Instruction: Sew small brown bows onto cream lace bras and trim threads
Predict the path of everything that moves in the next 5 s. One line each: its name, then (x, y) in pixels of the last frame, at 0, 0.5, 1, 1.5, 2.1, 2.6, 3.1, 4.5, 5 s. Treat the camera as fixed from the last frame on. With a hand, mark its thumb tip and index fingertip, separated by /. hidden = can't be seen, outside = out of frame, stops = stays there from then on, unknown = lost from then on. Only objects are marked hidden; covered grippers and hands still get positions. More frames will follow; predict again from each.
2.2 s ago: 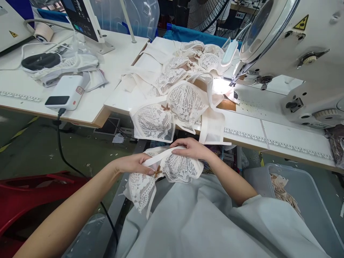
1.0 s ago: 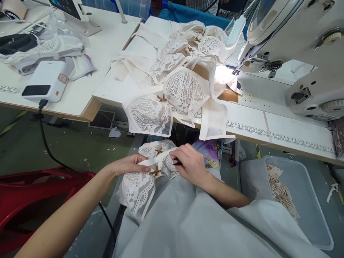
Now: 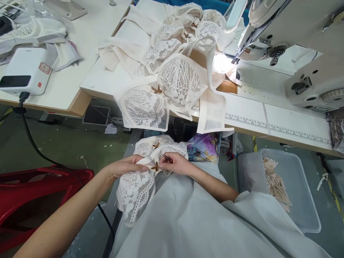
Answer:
cream lace bra with brown bow: (149, 178) (149, 179) (152, 170) (151, 175) (146, 147) (139, 144) stops
cream lace bra with brown bow: (163, 93) (163, 93) (163, 93) (163, 93) (164, 93) (166, 105) (130, 110) (145, 113) (148, 114)
small dark thread snips: (167, 159) (163, 151) hidden hidden hidden hidden hidden hidden hidden
left hand: (148, 170)/(151, 171) (146, 172)/(146, 174) (149, 165)/(151, 165) (139, 167)/(136, 172) (133, 86)/(134, 88) (159, 94)/(154, 93) (123, 83)/(120, 98) (132, 95)/(123, 97) (138, 95)/(136, 106)
right hand: (154, 168)/(161, 166) (157, 156)/(151, 150) (165, 154)/(173, 150) (180, 163)/(182, 159) (171, 146)/(159, 136) (174, 90)/(177, 93) (155, 81)/(169, 99) (147, 83)/(155, 94) (150, 83)/(160, 92)

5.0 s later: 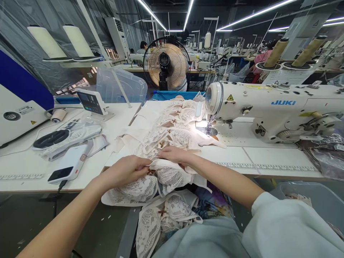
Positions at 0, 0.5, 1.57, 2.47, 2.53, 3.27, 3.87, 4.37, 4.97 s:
cream lace bra with brown bow: (156, 179) (161, 187) (166, 211) (139, 210) (140, 210) (147, 206) stops
small dark thread snips: hidden (176, 153) hidden (165, 198) (166, 197) (171, 192) (164, 205) (162, 208) (164, 210)
left hand: (150, 169)/(148, 176) (154, 182)/(149, 189) (152, 224)/(148, 230) (141, 215)/(133, 203) (142, 215)/(134, 202) (140, 213)/(140, 198) (149, 213)/(146, 198) (148, 211)/(147, 200) (153, 211)/(147, 200)
right hand: (156, 155)/(164, 161) (169, 168)/(172, 163) (154, 162)/(152, 167) (152, 211)/(154, 195) (152, 210)/(156, 198) (160, 197)/(166, 193) (151, 209)/(152, 209) (156, 206)/(153, 208) (157, 210)/(155, 209)

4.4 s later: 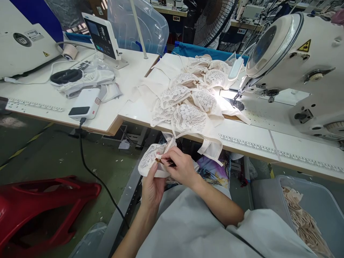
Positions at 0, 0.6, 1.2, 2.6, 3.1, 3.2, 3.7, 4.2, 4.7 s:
cream lace bra with brown bow: (156, 158) (156, 158) (157, 158) (157, 158) (156, 159) (156, 159) (156, 170) (157, 217) (167, 171)
small dark thread snips: (170, 163) (171, 164) (170, 164) (171, 165) (170, 162) (170, 162) (179, 180) (202, 195) (195, 144)
left hand: (156, 161)/(156, 153) (161, 162)/(156, 153) (159, 162)/(157, 156) (157, 162)/(154, 157) (159, 162)/(156, 156) (159, 162)/(157, 156) (151, 165)/(152, 166) (147, 234)/(146, 223) (156, 162)/(158, 158)
right hand: (164, 159)/(162, 161) (165, 163)/(163, 161) (165, 163)/(163, 162) (165, 165)/(162, 163) (169, 162)/(160, 152) (170, 162)/(161, 153) (169, 180)/(171, 183) (191, 215)/(194, 203) (193, 163)/(186, 161)

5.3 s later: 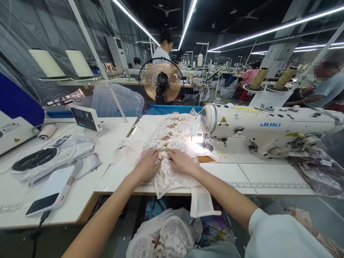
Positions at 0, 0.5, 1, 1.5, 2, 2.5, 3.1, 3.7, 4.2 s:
cream lace bra with brown bow: (168, 168) (160, 171) (159, 168) (154, 178) (151, 187) (149, 198) (130, 199) (133, 202) (129, 214)
small dark thread snips: (169, 158) hidden hidden hidden (165, 156) (162, 161) (145, 179) (146, 183) (133, 192)
left hand: (160, 160)/(162, 154) (161, 158)/(155, 158) (163, 155)/(153, 160) (156, 160)/(146, 168) (149, 188)/(145, 191) (147, 190)/(143, 194) (122, 193)/(125, 186) (128, 194)/(128, 187) (122, 223)/(124, 228)
right hand: (171, 159)/(168, 159) (162, 154)/(167, 160) (160, 151)/(165, 154) (163, 165)/(168, 159) (161, 166)/(161, 162) (156, 166)/(155, 163) (133, 185)/(129, 183) (137, 186)/(132, 187) (127, 199)/(129, 201)

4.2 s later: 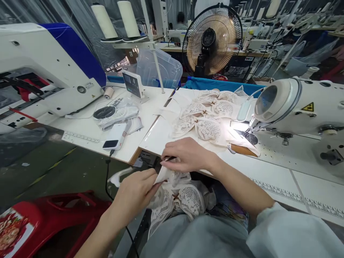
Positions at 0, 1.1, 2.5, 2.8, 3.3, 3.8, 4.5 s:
cream lace bra with brown bow: (164, 174) (155, 180) (158, 181) (159, 181) stops
small dark thread snips: (169, 159) (162, 175) (164, 173) (165, 175) (166, 176) (170, 179) (171, 178)
left hand: (159, 179)/(159, 183) (150, 181)/(154, 180) (154, 178)/(155, 176) (155, 179)/(156, 178) (157, 180)/(158, 180) (159, 179)/(159, 180) (161, 177)/(160, 179)
right hand: (165, 164)/(165, 165) (160, 179)/(159, 174) (163, 178)/(162, 172) (165, 181)/(163, 173) (167, 181)/(164, 179) (169, 181)/(166, 180) (169, 180)/(166, 176)

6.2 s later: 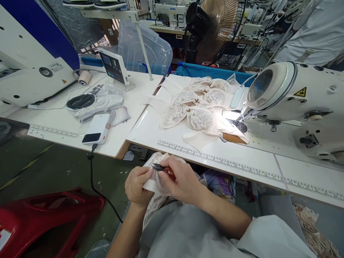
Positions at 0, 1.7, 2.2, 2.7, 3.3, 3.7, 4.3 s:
cream lace bra with brown bow: (155, 174) hidden hidden (147, 160) (140, 174) (143, 176) (146, 177)
small dark thread snips: (162, 169) hidden hidden (181, 143) (147, 163) (148, 164) (148, 166)
right hand: (161, 173)/(160, 170) (169, 132)/(168, 121) (179, 114)/(168, 100) (169, 150)/(165, 142) (149, 168)/(143, 160) (150, 167)/(144, 160) (154, 168)/(147, 163)

